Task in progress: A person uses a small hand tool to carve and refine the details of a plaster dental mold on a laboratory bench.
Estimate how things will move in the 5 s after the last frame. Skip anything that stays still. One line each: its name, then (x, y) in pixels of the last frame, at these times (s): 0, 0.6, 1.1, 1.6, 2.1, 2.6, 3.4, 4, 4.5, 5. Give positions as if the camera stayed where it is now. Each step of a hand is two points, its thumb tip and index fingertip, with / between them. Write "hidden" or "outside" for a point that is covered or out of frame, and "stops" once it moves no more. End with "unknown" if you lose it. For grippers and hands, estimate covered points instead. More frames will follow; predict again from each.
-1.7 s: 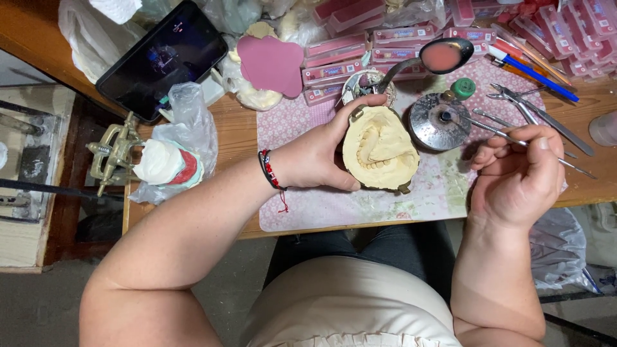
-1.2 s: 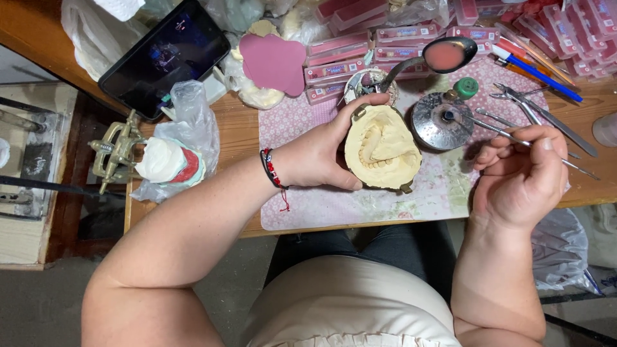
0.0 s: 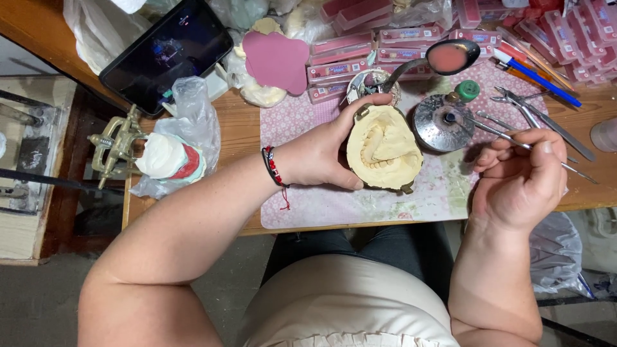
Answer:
thin metal carving tool: (532, 148) (533, 148) (532, 149) (532, 148) (532, 149) (533, 149) (534, 149) (496, 186) (449, 206) (445, 204)
right hand: (541, 145)/(521, 143) (545, 144)/(523, 144) (541, 145)/(523, 144) (540, 145)/(522, 143) (540, 145)/(521, 144) (541, 147)/(521, 145) (542, 146)/(523, 145) (528, 187)/(507, 184) (457, 209)/(447, 201) (448, 201)/(438, 200)

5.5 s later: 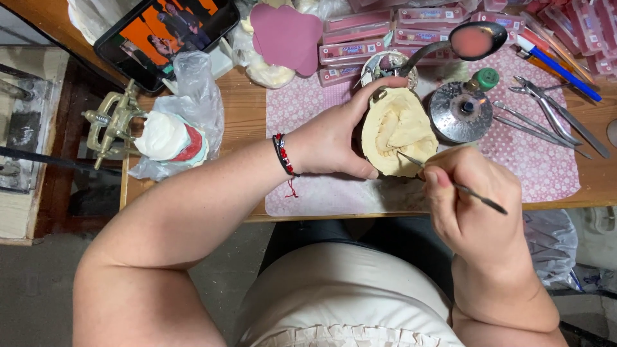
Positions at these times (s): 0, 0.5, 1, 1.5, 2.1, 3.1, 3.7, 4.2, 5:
thin metal carving tool: (450, 182) (453, 181) (458, 186) (467, 168) (465, 186) (466, 203) (554, 139) (545, 138) (551, 140)
right hand: (437, 170)/(433, 177) (437, 166)/(425, 166) (447, 174)/(422, 170) (448, 155)/(430, 155) (449, 171)/(439, 175) (470, 199)/(442, 197) (552, 125)/(531, 122) (566, 133)/(536, 129) (574, 137)/(539, 133)

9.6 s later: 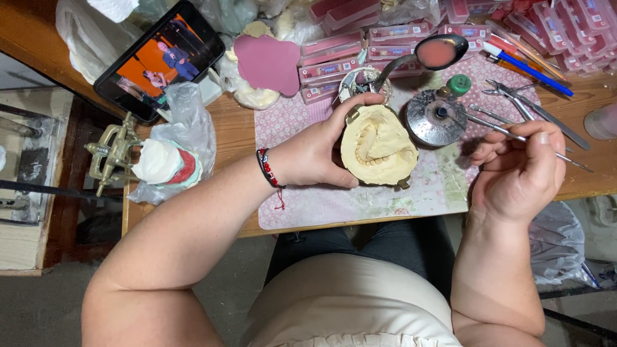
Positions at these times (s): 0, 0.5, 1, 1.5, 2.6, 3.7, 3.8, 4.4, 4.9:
thin metal carving tool: (528, 141) (528, 141) (528, 140) (528, 140) (527, 140) (486, 183) (449, 199) (439, 197) (429, 198)
right hand: (538, 135)/(519, 136) (538, 134)/(518, 135) (537, 133)/(518, 135) (538, 134)/(518, 135) (538, 134)/(518, 135) (514, 180)/(492, 176) (467, 203)/(453, 194) (451, 200)/(441, 195) (424, 198)/(419, 196)

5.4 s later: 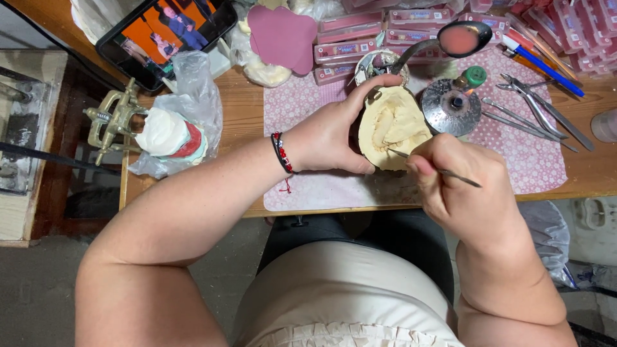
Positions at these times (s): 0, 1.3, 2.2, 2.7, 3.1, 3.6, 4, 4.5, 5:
thin metal carving tool: (433, 169) (440, 153) (460, 172) (455, 186) (461, 201) (543, 139) stops
right hand: (418, 157)/(430, 170) (426, 145)/(418, 148) (443, 159)/(424, 153) (450, 182)/(421, 169) (461, 198)/(433, 193) (544, 124)/(518, 123) (558, 126)/(530, 127) (565, 125)/(533, 126) (563, 125)/(532, 127)

